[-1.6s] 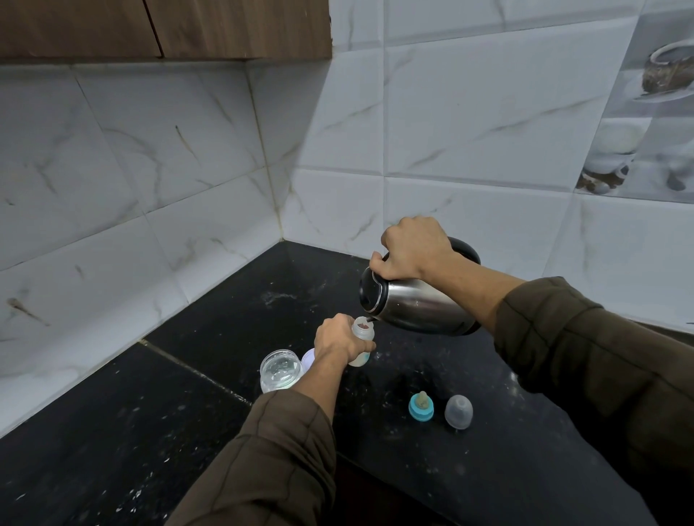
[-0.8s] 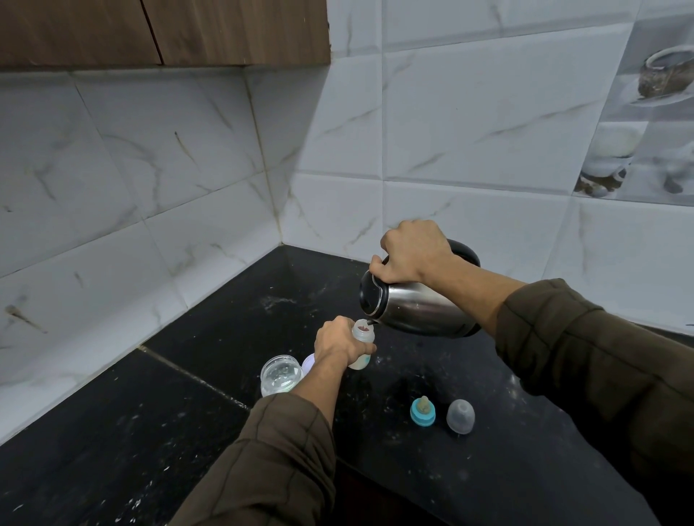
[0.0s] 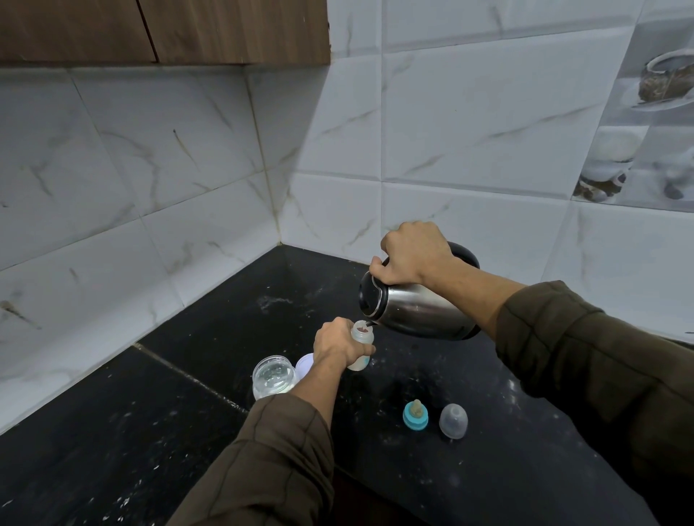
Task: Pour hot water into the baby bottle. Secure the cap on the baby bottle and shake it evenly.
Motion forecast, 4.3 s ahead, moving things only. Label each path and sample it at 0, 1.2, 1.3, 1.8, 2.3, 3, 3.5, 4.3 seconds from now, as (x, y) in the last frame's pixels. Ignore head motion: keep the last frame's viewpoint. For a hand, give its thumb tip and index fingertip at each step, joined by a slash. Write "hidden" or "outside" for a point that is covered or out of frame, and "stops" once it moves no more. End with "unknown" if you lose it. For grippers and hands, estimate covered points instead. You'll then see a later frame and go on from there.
stainless steel electric kettle: (422, 307) (424, 300) (425, 301) (426, 319) stops
translucent baby bottle: (360, 345) (362, 329) (363, 327) (368, 339) (367, 344) (366, 350) (364, 368) (364, 371)
teal screw ring with nipple: (415, 414) (415, 414) (415, 414) (415, 414) (415, 414) (415, 414) (416, 417) (385, 344)
left hand: (374, 349)/(358, 337) (375, 331)/(362, 322) (377, 329)/(364, 319) (380, 342)/(367, 331) (380, 348)/(364, 337) (379, 353)/(363, 342) (378, 371)/(361, 358) (383, 379)/(359, 359)
right hand: (376, 257)/(401, 260) (401, 242)/(423, 255) (412, 243)/(431, 258) (441, 268)/(456, 283) (456, 271)/(476, 283) (404, 274)/(402, 272) (415, 404)/(402, 388) (387, 358)/(384, 338)

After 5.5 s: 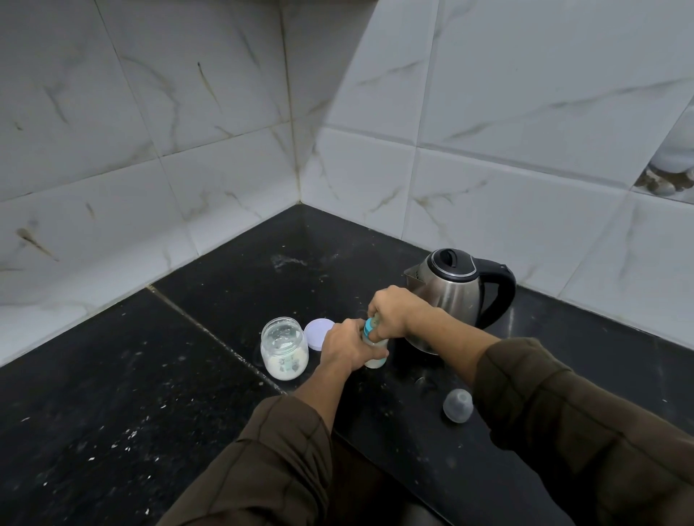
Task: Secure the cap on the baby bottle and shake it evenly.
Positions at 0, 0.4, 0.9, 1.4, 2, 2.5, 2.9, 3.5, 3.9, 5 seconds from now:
clear dome bottle cap: (458, 406) (458, 406) (458, 406) (458, 406) (458, 406) (458, 406) (458, 406) (458, 406) (458, 406) (377, 304)
left hand: (385, 353)/(371, 343) (386, 352)/(373, 344) (385, 351)/(376, 343) (386, 351)/(373, 344) (386, 353)/(373, 342) (383, 352)/(371, 340) (384, 355)/(375, 343) (385, 359)/(375, 334) (396, 361)/(373, 322) (390, 349)/(370, 333)
right hand: (372, 340)/(376, 328) (363, 328)/(383, 314) (364, 325)/(392, 318) (365, 332)/(389, 319) (376, 343)/(374, 321) (369, 331)/(378, 317) (372, 332)/(381, 321) (373, 349)/(398, 334) (437, 385)/(449, 361) (377, 308)/(384, 300)

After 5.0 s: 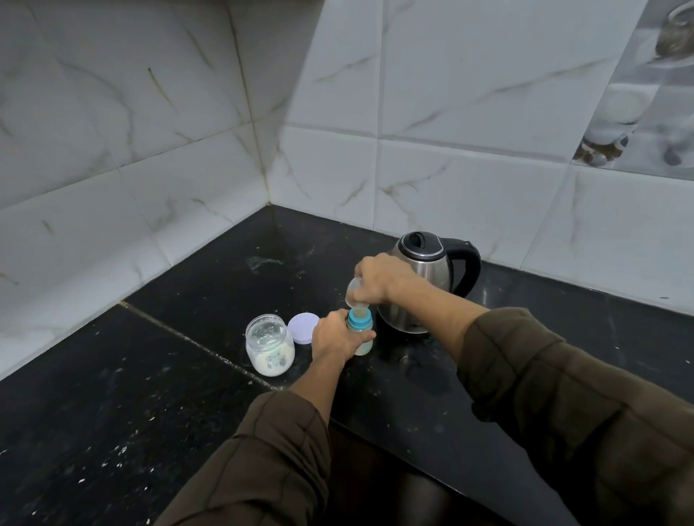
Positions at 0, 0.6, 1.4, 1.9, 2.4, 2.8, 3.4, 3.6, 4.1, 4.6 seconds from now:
translucent baby bottle: (361, 338) (361, 340) (360, 338) (361, 281) (363, 185) (350, 169) (327, 196) (353, 152) (347, 164) (338, 193)
teal screw ring with nipple: (359, 318) (360, 325) (360, 318) (357, 252) (381, 149) (375, 134) (333, 150) (385, 125) (371, 125) (344, 148)
clear dome bottle cap: (356, 292) (357, 311) (360, 305) (356, 234) (392, 131) (386, 118) (338, 129) (398, 115) (382, 109) (349, 127)
left hand: (372, 334)/(352, 321) (374, 335)/(353, 328) (374, 329)/(355, 327) (372, 259)/(355, 264) (311, 224)/(320, 249) (303, 226)/(311, 246) (314, 229)/(312, 246) (313, 223)/(315, 240) (314, 221)/(313, 235) (311, 224)/(310, 234)
right hand: (356, 295)/(361, 287) (352, 321)/(361, 302) (362, 321)/(353, 286) (345, 283)/(359, 212) (352, 164)/(397, 125) (348, 145)/(383, 119) (320, 171)/(335, 130) (355, 125)/(382, 113) (341, 146)/(362, 117) (331, 168)/(344, 130)

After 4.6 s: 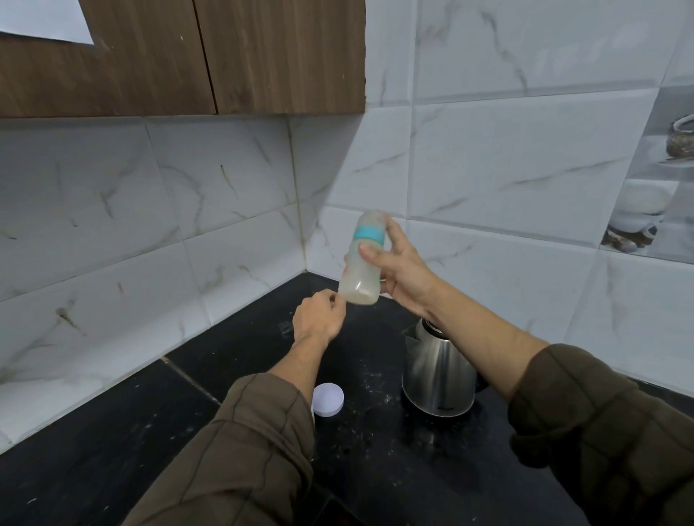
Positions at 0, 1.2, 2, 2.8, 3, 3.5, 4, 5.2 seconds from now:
translucent baby bottle: (362, 272) (377, 248) (379, 252) (362, 283) (380, 246) (375, 254) (362, 342) (361, 348)
teal screw ring with nipple: (369, 234) (403, 220) (396, 221) (361, 242) (403, 216) (395, 222) (365, 310) (364, 310)
clear dome bottle cap: (372, 220) (411, 211) (404, 210) (362, 225) (410, 206) (401, 212) (364, 302) (366, 294)
left hand: (338, 296)/(337, 305) (336, 291)/(339, 305) (336, 290)/(338, 301) (333, 291)/(333, 298) (332, 286)/(334, 298) (337, 285)/(338, 299) (325, 297)/(327, 307) (320, 329)/(321, 339)
right hand: (356, 252)/(370, 219) (377, 227)/(403, 208) (378, 230)/(396, 210) (355, 262)/(361, 221) (380, 223)/(397, 206) (371, 235)/(390, 217) (354, 315)/(356, 316) (352, 332)/(368, 285)

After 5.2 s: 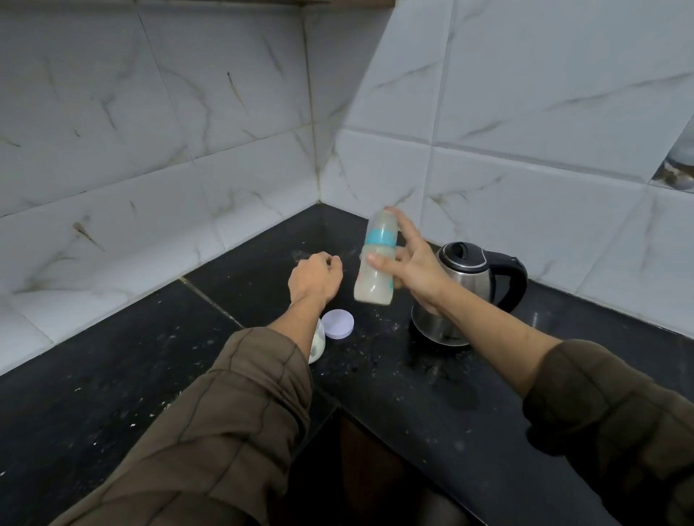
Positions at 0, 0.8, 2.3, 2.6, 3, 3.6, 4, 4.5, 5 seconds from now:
translucent baby bottle: (375, 274) (378, 288) (385, 273) (386, 281) (399, 245) (377, 278) (378, 280) (371, 283) (392, 259)
teal screw ring with nipple: (381, 236) (377, 248) (404, 244) (397, 250) (423, 216) (379, 233) (376, 237) (371, 242) (411, 230)
clear dome bottle cap: (384, 220) (378, 231) (407, 238) (399, 246) (431, 210) (379, 211) (376, 216) (372, 224) (417, 222)
right hand: (366, 257)/(386, 211) (368, 271)/(379, 220) (375, 251)/(379, 251) (379, 255)/(381, 258) (401, 216)/(408, 216) (371, 261)/(381, 202) (369, 264)/(378, 205) (368, 254)/(381, 207) (390, 232)/(397, 225)

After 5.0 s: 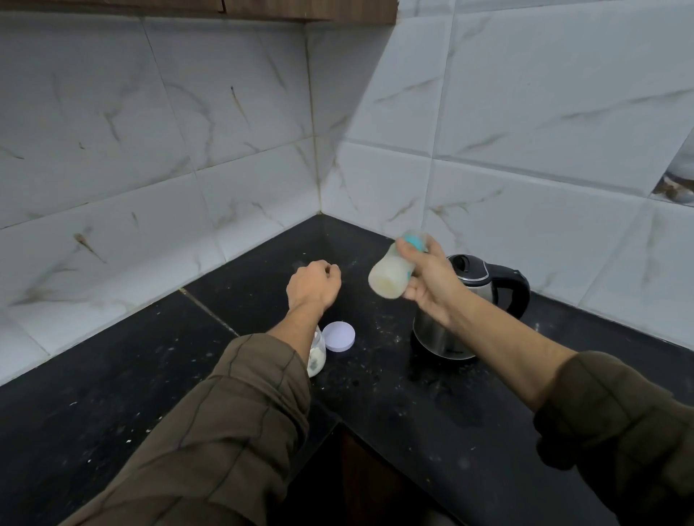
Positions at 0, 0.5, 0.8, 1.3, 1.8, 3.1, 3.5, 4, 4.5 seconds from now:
translucent baby bottle: (394, 272) (385, 292) (386, 289) (379, 298) (380, 275) (387, 264) (393, 281) (388, 295) (388, 292)
teal screw ring with nipple: (413, 243) (404, 251) (398, 256) (389, 264) (392, 234) (403, 225) (412, 252) (399, 262) (401, 260)
clear dome bottle cap: (419, 235) (398, 257) (399, 257) (390, 258) (397, 220) (411, 210) (418, 244) (402, 257) (403, 254)
right hand: (392, 246)/(399, 238) (374, 270)/(373, 275) (381, 262)/(378, 269) (368, 274)/(370, 274) (378, 249)/(385, 223) (380, 251)/(400, 209) (386, 258)/(395, 249) (382, 269)/(383, 271) (379, 270)/(381, 270)

